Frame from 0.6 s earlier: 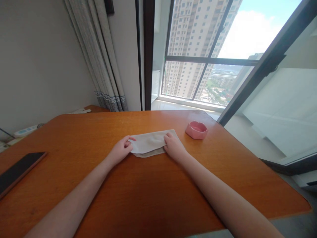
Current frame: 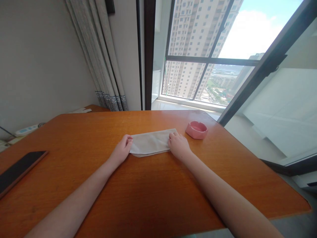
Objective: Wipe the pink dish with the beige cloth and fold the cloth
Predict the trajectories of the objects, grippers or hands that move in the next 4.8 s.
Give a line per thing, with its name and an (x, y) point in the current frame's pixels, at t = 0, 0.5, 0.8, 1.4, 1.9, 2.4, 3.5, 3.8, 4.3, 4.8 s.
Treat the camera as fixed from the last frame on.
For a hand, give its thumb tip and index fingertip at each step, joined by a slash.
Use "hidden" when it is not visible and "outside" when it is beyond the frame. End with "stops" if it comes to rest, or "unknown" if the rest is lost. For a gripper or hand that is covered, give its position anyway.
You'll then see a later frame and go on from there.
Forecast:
beige cloth: (152, 143) (152, 140) (153, 140) (144, 141) (143, 149) (146, 152) (145, 152) (144, 152) (149, 153) (148, 156)
left hand: (133, 141)/(133, 141) (128, 144)/(129, 143) (133, 143)/(131, 139) (118, 136)/(113, 132) (150, 153)/(155, 149) (148, 155)/(152, 144) (144, 150)/(145, 142) (142, 147)/(144, 140) (148, 159)/(148, 143) (137, 145)/(142, 138)
right hand: (170, 142)/(169, 141) (163, 142)/(165, 138) (158, 145)/(160, 137) (157, 145)/(162, 136) (151, 153)/(153, 136) (158, 146)/(152, 135) (154, 160)/(151, 160) (157, 161)/(153, 159) (157, 152)/(159, 153) (152, 160)/(151, 145)

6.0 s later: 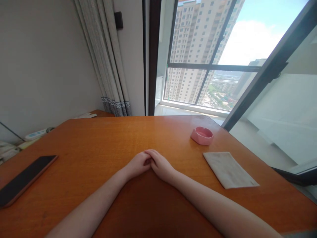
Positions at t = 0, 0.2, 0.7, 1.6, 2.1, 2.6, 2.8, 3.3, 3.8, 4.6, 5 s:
beige cloth: (229, 169) (229, 169) (229, 169) (229, 169) (229, 169) (229, 169) (229, 169) (199, 174) (127, 179) (63, 186) (63, 186)
pink faceted dish: (202, 136) (202, 136) (202, 135) (148, 144) (92, 136) (95, 139) stops
left hand: (151, 163)/(155, 162) (152, 163)/(155, 163) (153, 162)/(156, 161) (150, 156)/(152, 146) (103, 142)/(98, 137) (104, 144)/(99, 140) (104, 145)/(99, 141) (151, 160)/(154, 159) (126, 182)/(127, 181) (147, 152)/(144, 154) (158, 147)/(156, 148)
right hand: (152, 161)/(144, 153) (153, 161)/(145, 153) (195, 137)/(199, 138) (159, 154)/(157, 144) (168, 148)/(165, 148) (178, 140)/(175, 140) (194, 142)/(190, 140) (181, 156)/(184, 157) (174, 146)/(171, 148) (169, 149)/(167, 149) (163, 147)/(161, 145)

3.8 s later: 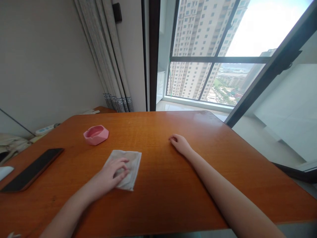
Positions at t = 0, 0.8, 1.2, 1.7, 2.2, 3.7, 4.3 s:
beige cloth: (124, 169) (68, 174) stops
pink faceted dish: (96, 135) (96, 135) (96, 135) (96, 135) (96, 135) (117, 125) (157, 138)
left hand: (125, 173)/(126, 172) (145, 146)/(143, 147) (157, 141)/(155, 142) (156, 140)/(153, 144) (156, 141)/(153, 144) (124, 132)/(121, 133) (160, 149)/(160, 147)
right hand: (172, 140)/(170, 142) (167, 143)/(165, 143) (162, 141)/(160, 140) (157, 141)/(156, 142) (157, 141)/(156, 142) (158, 134)/(157, 131) (163, 132)/(158, 129)

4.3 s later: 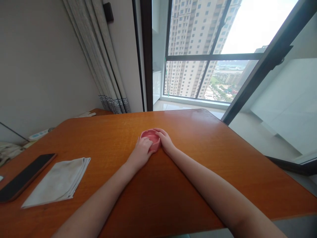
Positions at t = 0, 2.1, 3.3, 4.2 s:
beige cloth: (58, 181) (143, 132) (147, 139) (143, 143)
pink faceted dish: (151, 139) hidden (138, 135) (138, 134)
left hand: (155, 150)/(154, 148) (137, 122)/(137, 119) (137, 141)/(137, 132) (137, 140)/(133, 133)
right hand: (157, 133)/(152, 130) (150, 127)/(146, 126) (145, 144)/(146, 146) (143, 145)/(143, 145)

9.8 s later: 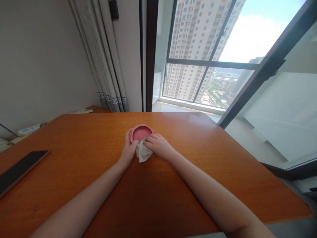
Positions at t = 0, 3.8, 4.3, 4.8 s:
left hand: (137, 139)/(133, 129) (138, 134)/(143, 136) unknown

